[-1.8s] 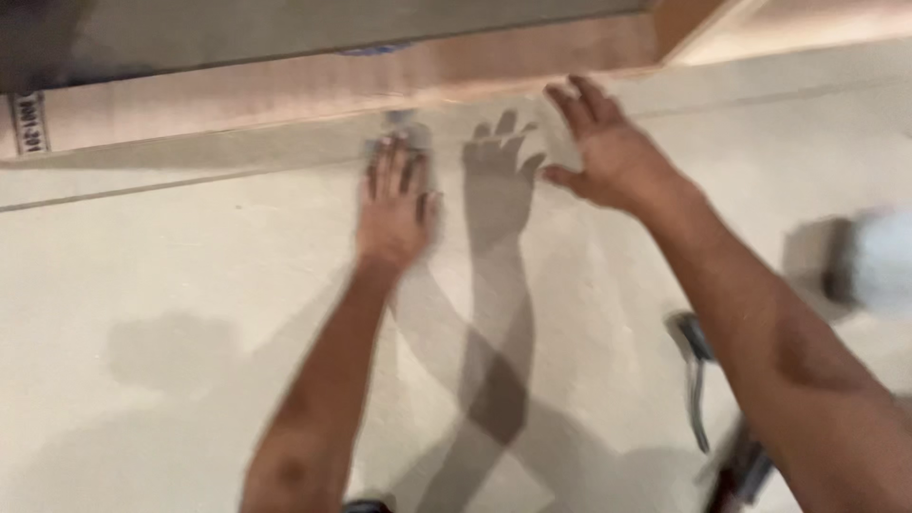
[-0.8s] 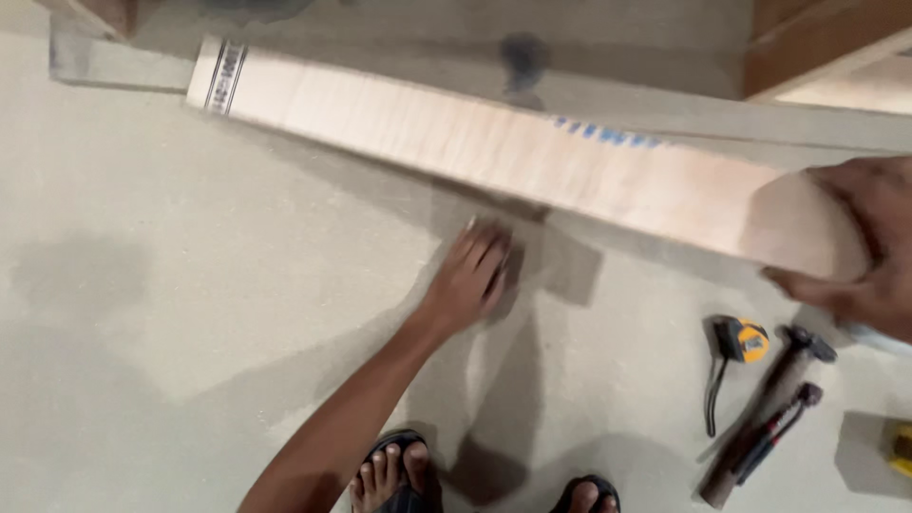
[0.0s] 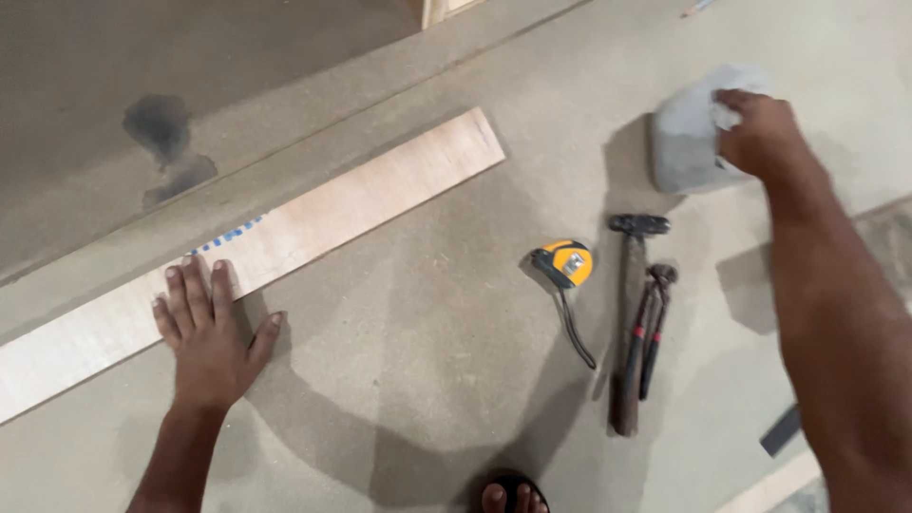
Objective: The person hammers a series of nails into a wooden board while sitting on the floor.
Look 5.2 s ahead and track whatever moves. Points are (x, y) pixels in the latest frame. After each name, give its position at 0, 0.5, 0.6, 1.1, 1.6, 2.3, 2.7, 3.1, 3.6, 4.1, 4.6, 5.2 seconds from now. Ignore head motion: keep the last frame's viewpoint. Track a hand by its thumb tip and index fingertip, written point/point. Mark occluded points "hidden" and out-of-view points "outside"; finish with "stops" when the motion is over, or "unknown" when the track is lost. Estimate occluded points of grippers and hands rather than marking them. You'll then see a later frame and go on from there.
ball-peen hammer: (631, 316) (631, 316) (631, 316) (631, 316) (631, 316) (631, 316) (631, 316) (631, 316) (638, 293) (541, 383) (508, 341) (480, 328)
handful of nails: hidden hidden hidden hidden (517, 273) (424, 325) stops
left hand: (277, 316)/(217, 263) (271, 327)/(211, 276) (268, 327)/(207, 276) (313, 284)/(272, 234) (275, 308)/(240, 250) (219, 341)/(186, 279) (261, 324)/(220, 261) (232, 334)/(203, 278) (388, 342)/(391, 311) (426, 340)/(431, 328) (424, 346)/(424, 324) (304, 292)/(280, 245)
right hand: (727, 121)/(724, 99) (711, 131)/(710, 111) (712, 132)/(712, 114) (745, 143)/(744, 136) (533, 269)/(526, 261) (610, 261)/(628, 242) (540, 269)/(542, 244) (535, 287)/(545, 265) (647, 246)/(645, 239) (524, 324)/(510, 295) (498, 284)/(510, 253) (394, 275)/(384, 266)

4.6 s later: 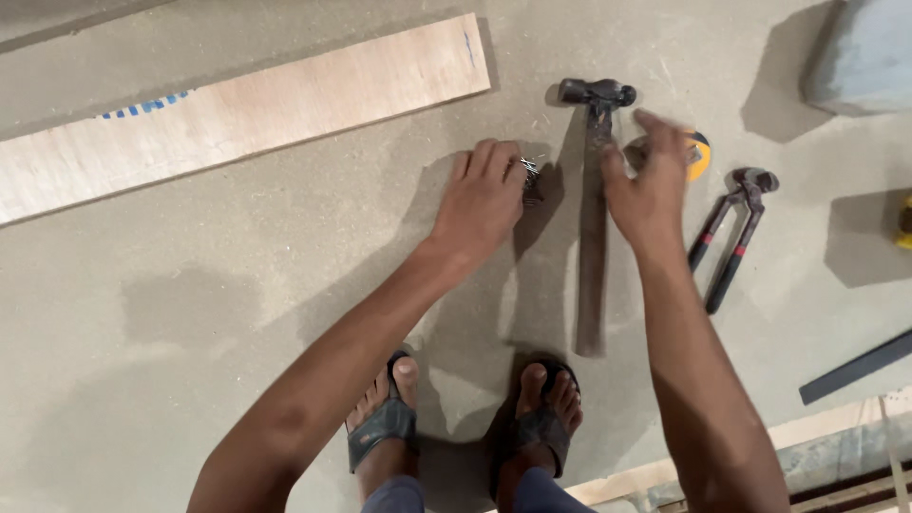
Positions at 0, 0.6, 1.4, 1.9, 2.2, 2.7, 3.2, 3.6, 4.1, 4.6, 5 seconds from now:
long plywood board: (142, 143) (142, 143) (43, 97) (124, 149) stops
ball-peen hammer: (594, 214) (566, 195) (566, 195) (566, 195) (566, 195) (574, 202) (580, 188) (543, 110) (531, 126) (546, 114) (533, 98)
small steel nail: hidden (490, 116) (428, 6) (479, 118) (474, 134) (446, 26) (449, 26) (444, 31) (442, 33) (448, 29) (448, 29)
left hand: (506, 196)/(512, 172) (390, 108)/(374, 40) (360, 40)/(359, 19) (407, 134)/(398, 78) (467, 144)/(464, 128) (442, 30)/(439, 18) (444, 31)/(441, 22) (441, 42)/(438, 29) (440, 47)/(438, 33) (429, 137)/(415, 93) (422, 136)/(416, 93)
right hand: (609, 143)/(637, 108) (502, 101)/(492, 88) (439, 13)/(428, 1) (491, 112)/(487, 109) (480, 134)/(484, 132) (557, 212)/(593, 165) (560, 210)/(567, 171) (534, 148)/(555, 118) (526, 154)/(550, 129) (530, 148)/(552, 125) (522, 141)/(541, 123)

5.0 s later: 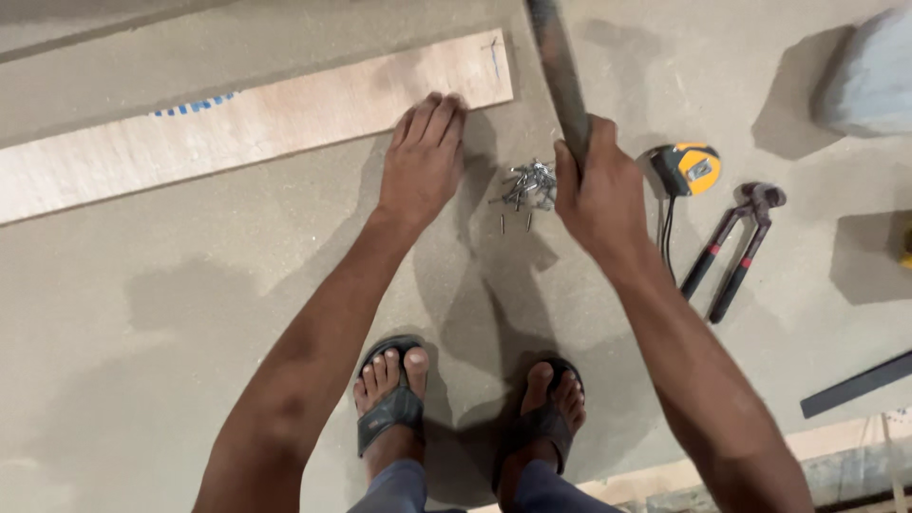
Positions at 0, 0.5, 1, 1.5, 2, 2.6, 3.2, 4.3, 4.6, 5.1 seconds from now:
ball-peen hammer: (571, 114) (604, 123) (595, 125) (619, 162) (627, 173) (631, 178) (627, 178) (621, 182) (614, 181) (601, 192)
small steel nail: hidden hidden hidden hidden hidden hidden hidden (507, 99) (505, 71) (505, 69)
left hand: (459, 143)/(458, 102) (446, 153)/(458, 112) (460, 135)/(469, 109) (504, 167)/(503, 165) (491, 149)/(502, 133) (485, 169)/(488, 154) (522, 217)/(528, 178) (489, 107)/(505, 97) (487, 76)/(496, 68) (498, 75)/(496, 69)
right hand: (560, 154)/(579, 139) (577, 161)/(598, 147) (576, 147)/(594, 144) (600, 180)/(608, 180) (605, 191)/(609, 196) (609, 195)/(611, 200) (606, 198)/(608, 201) (601, 203)/(599, 204) (596, 202)/(592, 204) (584, 212)/(581, 212)

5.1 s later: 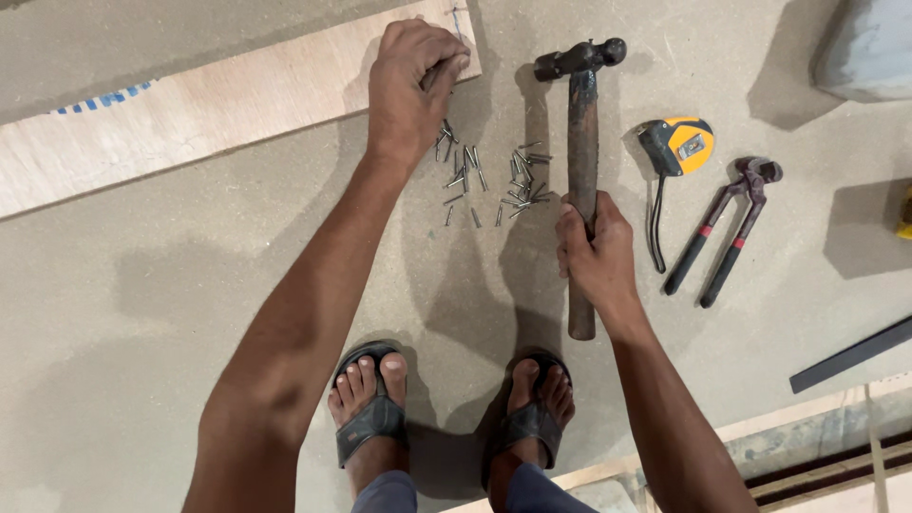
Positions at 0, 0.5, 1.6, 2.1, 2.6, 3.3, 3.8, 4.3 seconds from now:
long plywood board: (114, 137) (114, 137) (114, 137) (114, 137) (114, 137) (117, 150) (307, 73) (319, 78)
ball-peen hammer: (583, 185) (572, 180) (551, 155) (553, 142) (556, 146) (616, 155) (607, 161) (594, 171)
small steel nail: (465, 57) (466, 59) (465, 69) (453, 61) outside stops
left hand: (463, 58)/(460, 52) (462, 61)/(460, 52) (460, 76)/(458, 61) (449, 74)/(450, 59) (380, 97)/(390, 89) (251, 165)/(188, 63) (416, 94)/outside (448, 188)/(468, 184)
right hand: (565, 208)/(563, 207) (560, 208)/(570, 202) (542, 196)/(564, 179) (549, 191)/(573, 173) (543, 188)/(568, 177) (590, 198)/(600, 194) (582, 203)/(585, 204) (570, 210)/(571, 211)

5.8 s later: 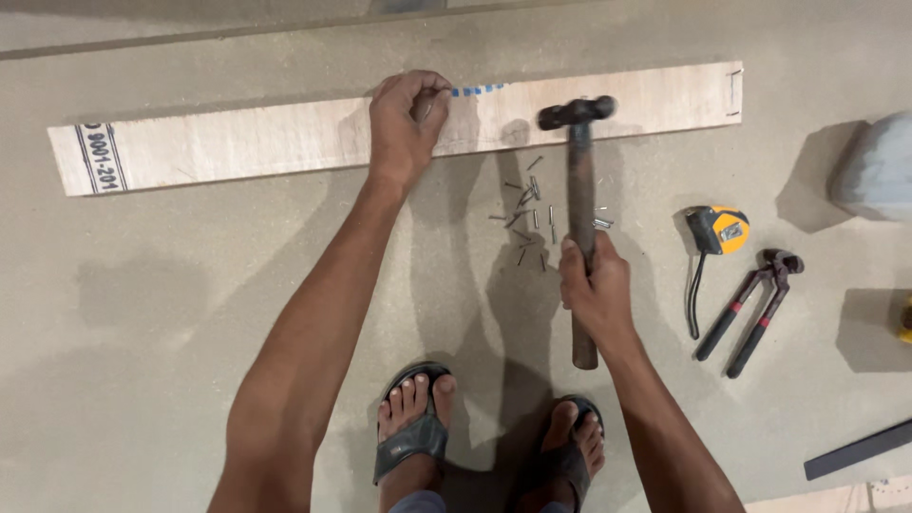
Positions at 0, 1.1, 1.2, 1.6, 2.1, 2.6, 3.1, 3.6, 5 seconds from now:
ball-peen hammer: (581, 228) (552, 221) (551, 220) (547, 217) (547, 216) (543, 157) (541, 176) (565, 143) (650, 218)
small steel nail: (446, 91) (442, 93) (443, 93) (468, 85) (470, 85) (471, 90) (470, 94) (468, 78) hidden
left hand: (443, 96)/(440, 87) (439, 97)/(439, 91) (440, 99)/(441, 92) (464, 90)/(464, 87) (465, 89)/(465, 85) (467, 103)/(467, 93) (461, 107)/(462, 95) (417, 92)/(430, 55) (508, 153)/(512, 150)
right hand: (568, 243)/(567, 250) (543, 239)/(557, 234) (543, 238)/(557, 234) (540, 238)/(554, 233) (542, 238)/(554, 230) (543, 199)/(562, 190) (531, 204)/(548, 203) (550, 192)/(563, 197) (629, 243)/(622, 249)

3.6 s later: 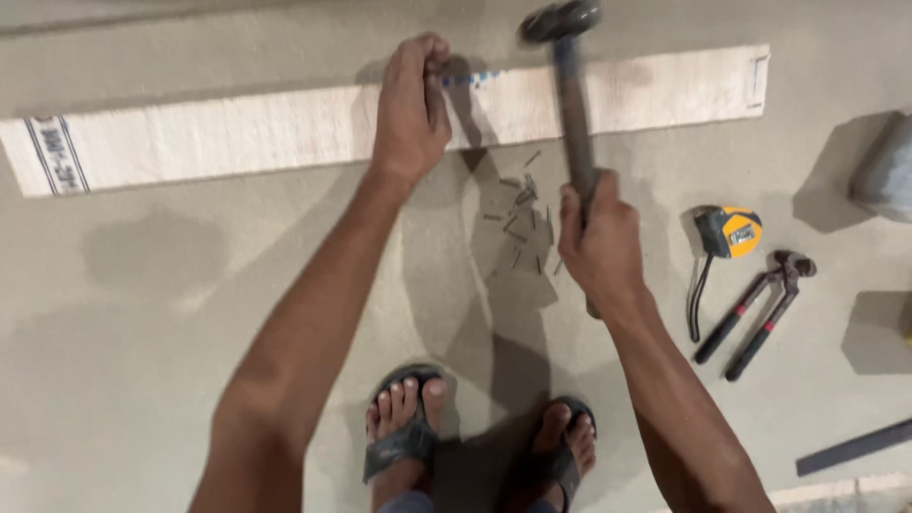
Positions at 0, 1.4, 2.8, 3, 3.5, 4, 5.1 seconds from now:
ball-peen hammer: (579, 154) (666, 236) (452, 219) (430, 210) (381, 207) (334, 194) (349, 224)
left hand: (421, 95)/(437, 57) (517, 162)/(520, 157) (233, 150)/(229, 144) (224, 153)/(217, 147) (233, 155)/(220, 152) (243, 159)/(230, 156) (297, 234)/(258, 192)
right hand: (561, 205)/(574, 209) (644, 262)/(635, 267) (441, 231)/(447, 237) (420, 230)/(428, 235) (382, 236)/(397, 225) (342, 231)/(358, 218) (373, 261)/(381, 235)

